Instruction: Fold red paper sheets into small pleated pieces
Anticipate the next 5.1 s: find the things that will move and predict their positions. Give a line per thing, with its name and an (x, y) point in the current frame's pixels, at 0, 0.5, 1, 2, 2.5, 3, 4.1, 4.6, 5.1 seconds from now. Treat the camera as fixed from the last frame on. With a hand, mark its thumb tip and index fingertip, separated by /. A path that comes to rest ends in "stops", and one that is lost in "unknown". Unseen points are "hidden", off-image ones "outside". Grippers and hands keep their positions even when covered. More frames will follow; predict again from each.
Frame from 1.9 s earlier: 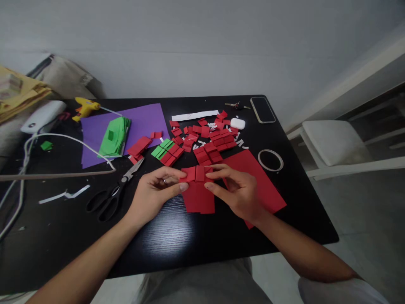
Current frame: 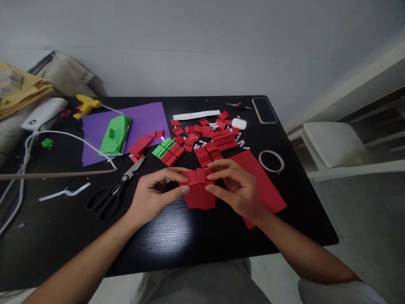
small pleated red paper piece: (197, 177) (197, 177) (197, 177) (194, 173) (196, 175) (172, 156) (180, 169) stops
wide creased red paper strip: (200, 195) (199, 197) (200, 197) (199, 195) (199, 195) (200, 188) (194, 202) (195, 209) (195, 207)
left hand: (190, 188)/(187, 181) (190, 189)/(188, 182) (190, 189)/(188, 182) (188, 185)/(184, 179) (190, 186)/(186, 180) (164, 159)/(160, 154) (191, 183)/(189, 184) (194, 186)/(192, 191) (195, 189)/(193, 193)
right hand: (206, 187)/(208, 181) (205, 187)/(209, 180) (205, 187)/(208, 180) (212, 180)/(208, 166) (206, 179)/(206, 171) (212, 177)/(209, 172) (202, 183)/(198, 183) (199, 187)/(200, 190) (202, 181)/(203, 183)

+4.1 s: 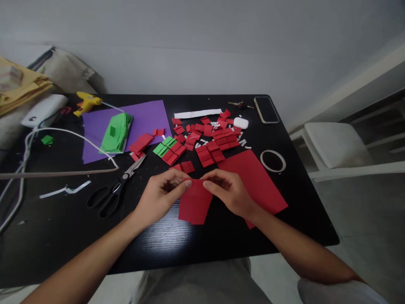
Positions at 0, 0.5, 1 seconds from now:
left hand: (193, 182)/(191, 183) (195, 185)/(193, 190) (196, 188)/(194, 192)

